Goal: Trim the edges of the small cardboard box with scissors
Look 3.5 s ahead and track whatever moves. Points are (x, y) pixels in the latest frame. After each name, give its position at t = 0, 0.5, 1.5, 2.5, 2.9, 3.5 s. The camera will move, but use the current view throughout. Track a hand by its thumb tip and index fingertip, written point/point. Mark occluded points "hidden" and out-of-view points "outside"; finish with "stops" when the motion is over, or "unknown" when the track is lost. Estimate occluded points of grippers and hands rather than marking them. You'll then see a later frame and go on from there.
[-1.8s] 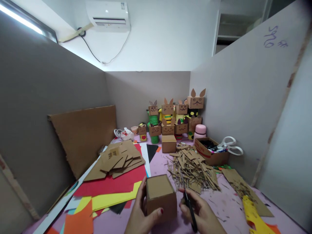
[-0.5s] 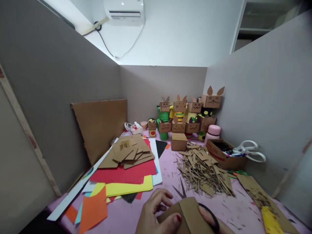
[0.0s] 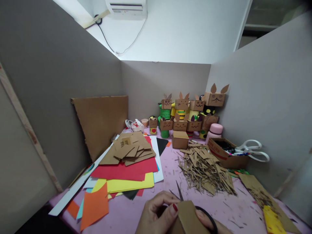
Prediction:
small plain cardboard box: (188, 220) (189, 207) (168, 188) (159, 186) (175, 195) (177, 197)
black-handled scissors: hidden (207, 198) (205, 207) hidden hidden (200, 205)
left hand: (178, 206)/(181, 212) (170, 201)/(167, 178) (160, 184)/(149, 167) (150, 184)/(172, 185) (157, 188)/(163, 180) (166, 193)/(161, 175)

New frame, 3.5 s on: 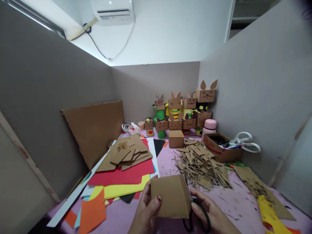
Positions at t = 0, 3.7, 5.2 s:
small plain cardboard box: (170, 197) (156, 206) (165, 199)
left hand: (158, 194)/(155, 177) (154, 198)/(162, 191) (156, 195)/(146, 173)

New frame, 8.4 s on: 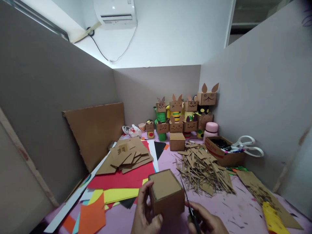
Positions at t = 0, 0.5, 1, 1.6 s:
small plain cardboard box: (166, 194) (166, 193) (172, 201) (189, 205)
left hand: (162, 212)/(152, 184) (163, 211)/(151, 188) (158, 201)/(154, 183) (158, 207)/(162, 183)

